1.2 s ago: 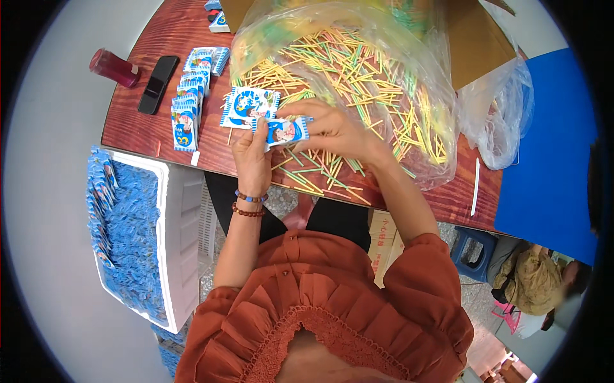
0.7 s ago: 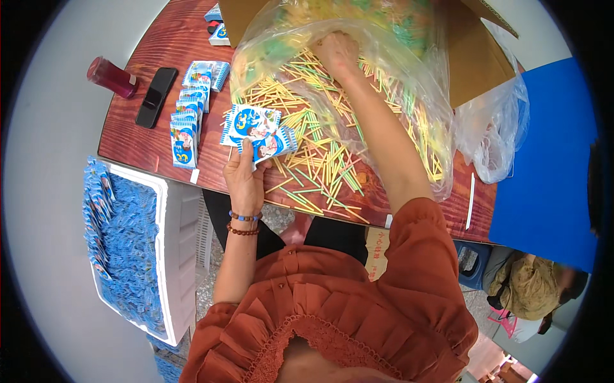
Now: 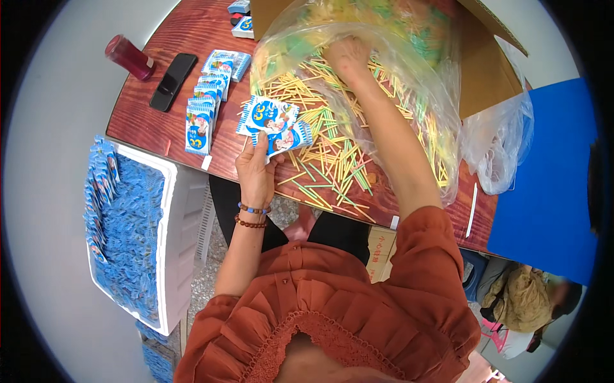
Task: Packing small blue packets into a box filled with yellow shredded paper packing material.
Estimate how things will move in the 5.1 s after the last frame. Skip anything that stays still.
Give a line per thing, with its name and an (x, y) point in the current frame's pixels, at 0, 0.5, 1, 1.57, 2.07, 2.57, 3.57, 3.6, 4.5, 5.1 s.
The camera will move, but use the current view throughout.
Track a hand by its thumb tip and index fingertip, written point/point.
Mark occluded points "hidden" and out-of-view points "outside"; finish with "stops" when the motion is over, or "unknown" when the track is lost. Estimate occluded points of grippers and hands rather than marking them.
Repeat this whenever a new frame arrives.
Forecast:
blue and white snack packet: (287, 139) (292, 137) (290, 134) (308, 116) (313, 121) (322, 115) (307, 111) (307, 112) (312, 118) (321, 111)
small bunch of yellow sticks: hidden hidden (333, 64) (354, 87) (359, 99) hidden hidden hidden hidden hidden
left hand: (261, 135)/(273, 134) (268, 134)/(279, 131) (265, 135)/(276, 133) (280, 116)/(293, 120) (284, 117)/(299, 118) (291, 113)/(305, 111) (280, 109)/(294, 105) (280, 109)/(294, 105) (287, 112)/(300, 105) (315, 110)/(318, 103)
right hand: (326, 47)/(335, 44) (288, 91)/(291, 76) (327, 69)/(323, 66) (359, 77)/(352, 77) (356, 95)/(333, 87) (351, 103)/(337, 81) (367, 111)/(372, 111) (368, 112)/(373, 113) (329, 107)/(325, 105) (335, 102)/(330, 98)

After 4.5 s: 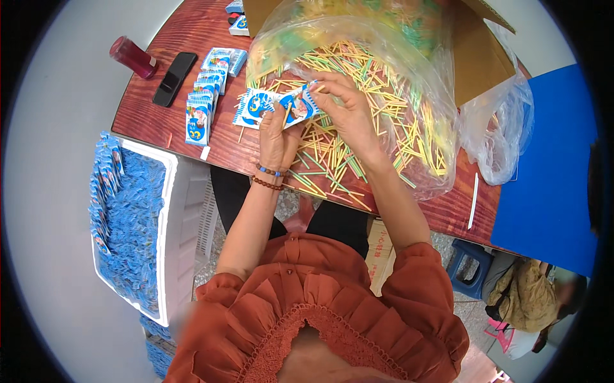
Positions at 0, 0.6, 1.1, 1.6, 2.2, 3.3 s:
blue and white snack packet: (298, 105) (307, 99) (230, 123) (197, 133) (184, 132) (194, 134)
blue and white snack packet: (257, 106) (257, 106) (257, 106) (257, 106) (260, 109) (282, 108)
left hand: (277, 103)/(290, 96) (304, 101)/(307, 94) (240, 128)/(234, 120) (216, 144)/(191, 134) (219, 136)/(204, 122) (270, 101)/(272, 99)
right hand: (315, 95)/(312, 94) (321, 90)/(318, 88) (241, 111)/(241, 109) (233, 102)/(242, 92) (280, 97)/(287, 99) (299, 107)/(295, 101)

